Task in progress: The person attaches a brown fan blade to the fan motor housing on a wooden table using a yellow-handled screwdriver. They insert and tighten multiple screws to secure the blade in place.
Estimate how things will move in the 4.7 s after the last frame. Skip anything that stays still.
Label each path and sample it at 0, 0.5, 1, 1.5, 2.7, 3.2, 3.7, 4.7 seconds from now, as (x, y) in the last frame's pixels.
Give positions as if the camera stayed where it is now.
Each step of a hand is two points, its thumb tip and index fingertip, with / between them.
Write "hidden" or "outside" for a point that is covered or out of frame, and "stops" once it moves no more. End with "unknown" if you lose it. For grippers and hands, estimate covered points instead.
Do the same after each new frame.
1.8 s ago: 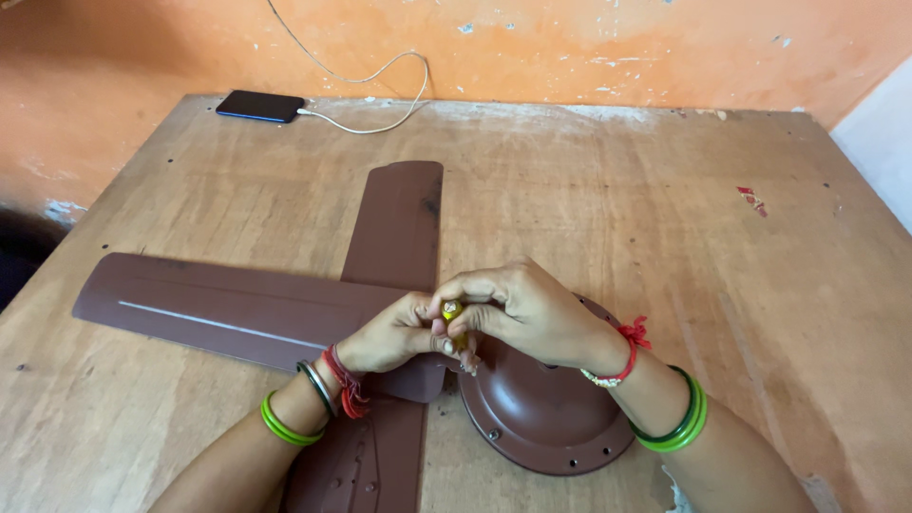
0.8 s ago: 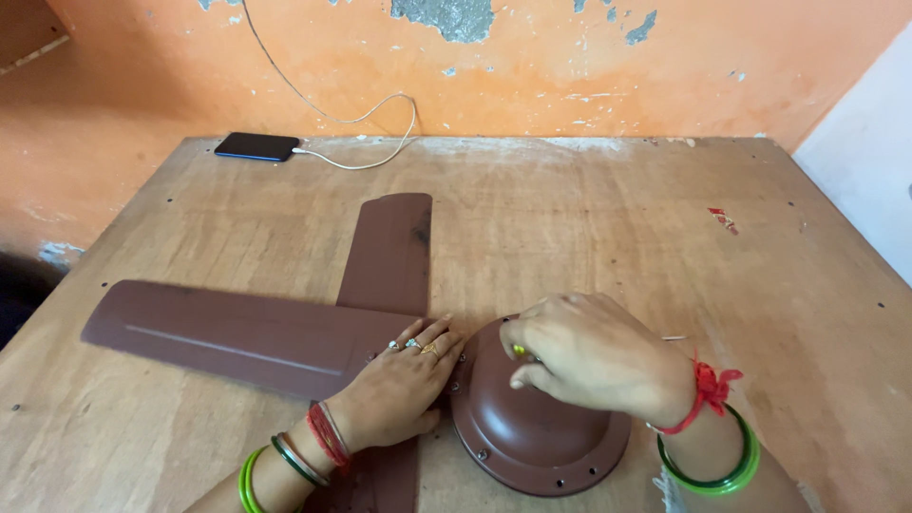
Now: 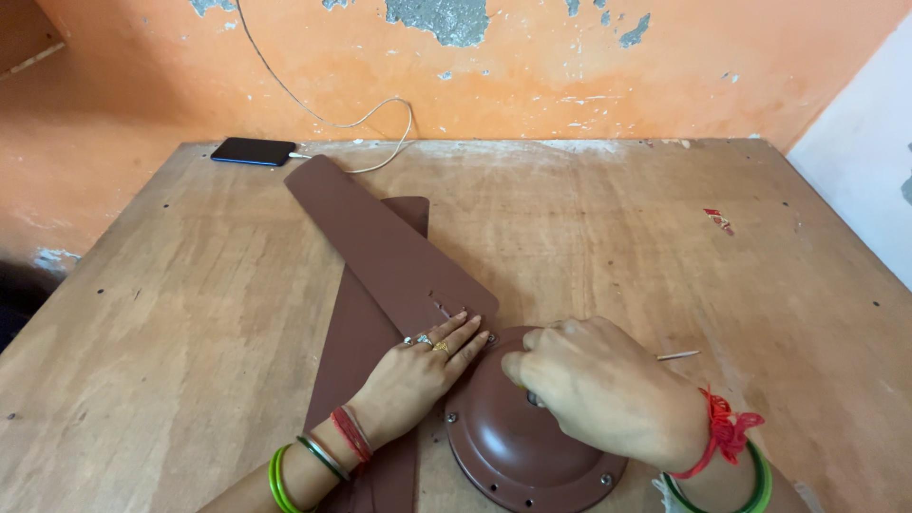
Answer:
yellow-handled screwdriver: (549, 373) (533, 390) (543, 406) (547, 415) (547, 382) (558, 334) (548, 335) (524, 341)
round brown fan motor housing: (537, 420) (540, 426) (544, 430) (549, 440) (551, 437) (554, 398) (547, 407) (553, 402)
brown fan blade: (392, 256) (383, 259) (454, 219) (472, 226) (675, 250) (662, 236) (654, 245) (652, 250)
brown fan blade: (363, 349) (363, 349) (363, 349) (363, 349) (363, 349) (363, 349) (362, 362) (397, 366)
left hand: (451, 369)/(481, 328) (452, 379)/(480, 338) (479, 366)/(510, 333) (487, 370)/(520, 341) (474, 433)/(485, 340) (498, 457)/(466, 336) (367, 355)/(311, 344) (399, 341)/(402, 320)
right hand: (546, 390)/(541, 381) (558, 392)/(549, 386) (577, 410)/(565, 398) (581, 419)/(573, 411) (569, 401)/(544, 380) (578, 352)/(562, 335) (532, 362)/(525, 323) (526, 363)/(510, 331)

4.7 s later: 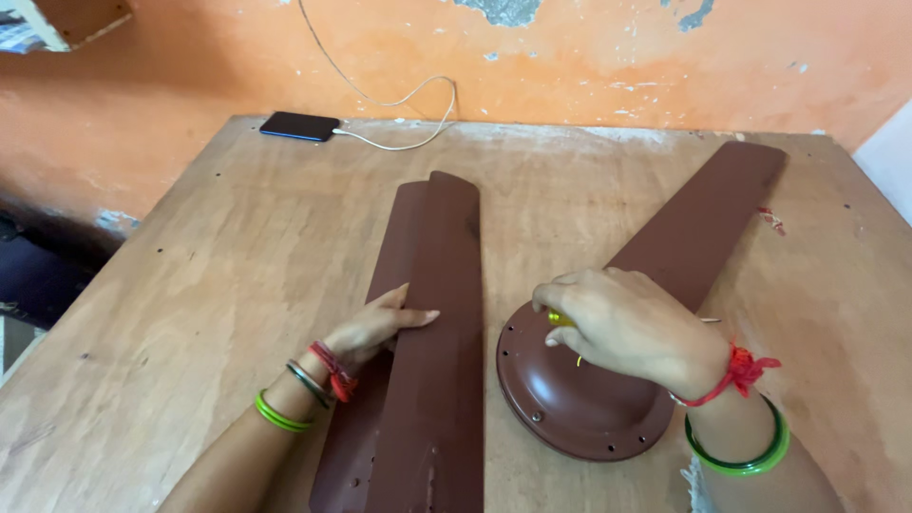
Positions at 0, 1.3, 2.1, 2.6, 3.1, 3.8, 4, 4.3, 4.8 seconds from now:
yellow-handled screwdriver: (560, 318) (618, 369) (572, 390) (572, 312) (621, 351) (563, 496) (555, 478) (508, 458) (590, 450)
brown fan blade: (698, 231) (720, 243) (668, 230) stops
brown fan blade: (435, 335) (290, 312) (276, 312) (279, 311) (284, 298) (291, 313) stops
left hand: (435, 315)/(437, 296) (298, 317)/(288, 301) (357, 333)/(355, 317) (353, 336)/(348, 319) (354, 326)/(345, 307) (363, 342)/(357, 323) stops
right hand: (561, 339)/(546, 308) (522, 382)/(531, 369) (584, 396)/(551, 365) (555, 312)/(551, 307) (590, 358)/(590, 346) outside/(508, 506) (501, 492)/(502, 485) (533, 463)/(509, 449) (513, 480)/(513, 478)

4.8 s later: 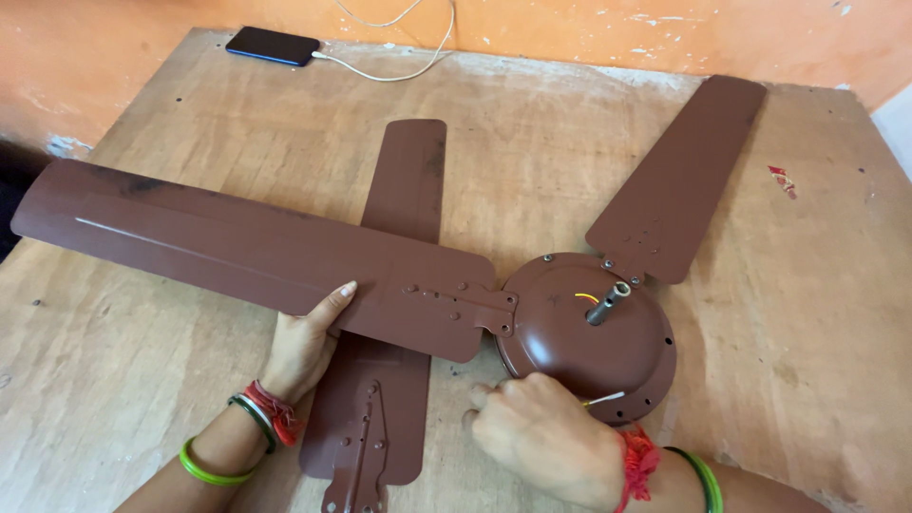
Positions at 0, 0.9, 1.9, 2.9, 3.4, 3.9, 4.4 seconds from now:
yellow-handled screwdriver: (581, 403) (564, 235) (527, 264) (525, 260) (587, 221) (522, 236) (522, 244)
small metal screw: (473, 405) (527, 266) (505, 299) stops
right hand: (501, 430)/(501, 428) (537, 270)/(531, 260) (512, 301)/(501, 293) (506, 304)/(515, 288) (564, 179)/(548, 202) (493, 243)/(511, 237) (498, 250)/(510, 250)

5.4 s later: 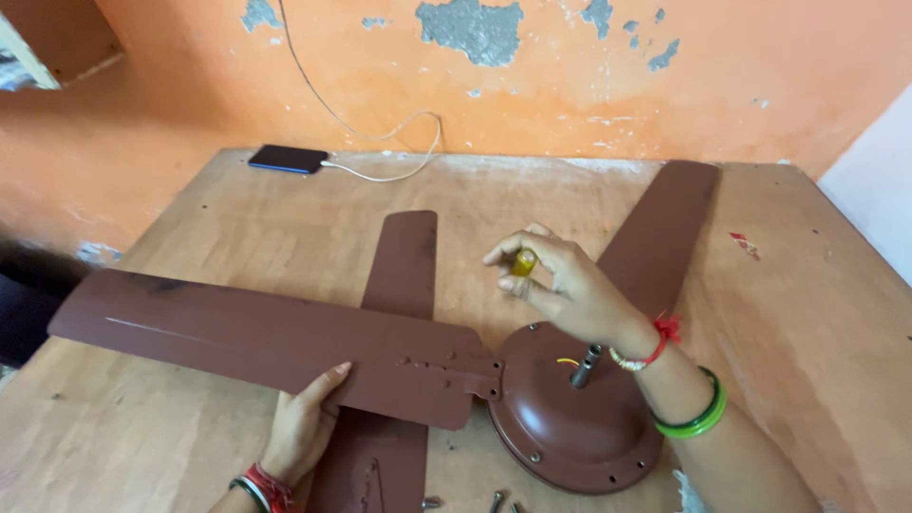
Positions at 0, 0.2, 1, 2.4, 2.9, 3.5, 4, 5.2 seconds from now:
yellow-handled screwdriver: (523, 264) (496, 292) (524, 285) (510, 330) (508, 327) (514, 338) (508, 335) (509, 331)
small metal screw: hidden hidden (508, 313) (498, 364) (496, 359) (502, 373) stops
right hand: (500, 282)/(493, 267) (492, 311)/(486, 300) (518, 313)/(515, 308) (504, 366)/(497, 356) (502, 359)/(497, 353) (506, 373)/(502, 363) (501, 371)/(500, 361) (492, 366)/(505, 354)

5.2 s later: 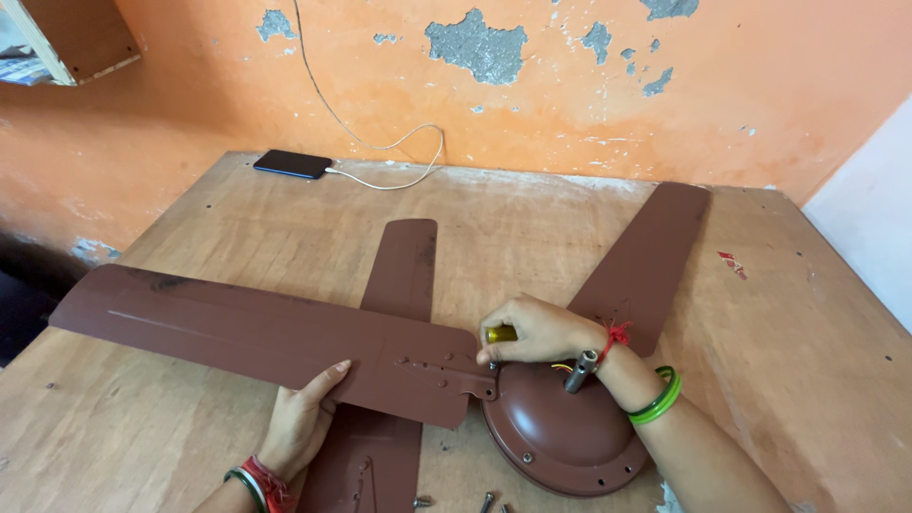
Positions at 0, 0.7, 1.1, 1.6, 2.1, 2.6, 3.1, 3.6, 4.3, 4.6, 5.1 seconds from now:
yellow-handled screwdriver: (502, 333) (507, 318) (518, 303) (499, 321) stops
right hand: (484, 367)/(497, 356) (488, 335)/(497, 335) (510, 287)/(500, 290) (488, 304)/(480, 303) (486, 310)/(476, 307) (486, 312)/(458, 289) (486, 305)/(460, 288) (478, 320)/(459, 294) (495, 313)/(473, 264) (498, 309)/(470, 265) (500, 312)/(482, 290)

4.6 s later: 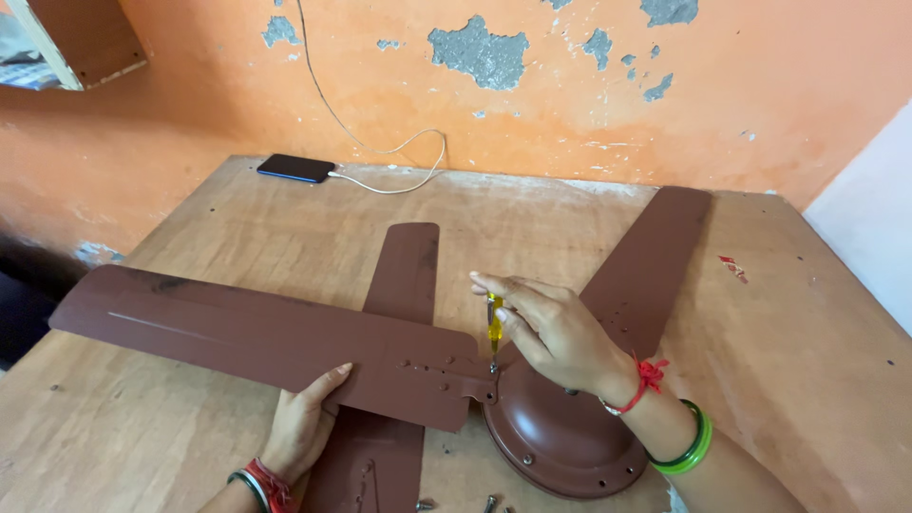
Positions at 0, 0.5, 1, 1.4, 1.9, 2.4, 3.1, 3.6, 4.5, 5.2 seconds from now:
left hand: (339, 366)/(340, 351) (338, 368)/(338, 352) (321, 368)/(337, 353) (315, 368)/(339, 356) (315, 366)/(343, 356) (330, 366)/(329, 350) stops
right hand: (501, 313)/(474, 268) (503, 315)/(486, 293) (504, 327)/(487, 302) (504, 335)/(479, 307) (506, 325)/(479, 302) (502, 326)/(477, 296) (505, 322)/(482, 299) (509, 319)/(484, 293) stops

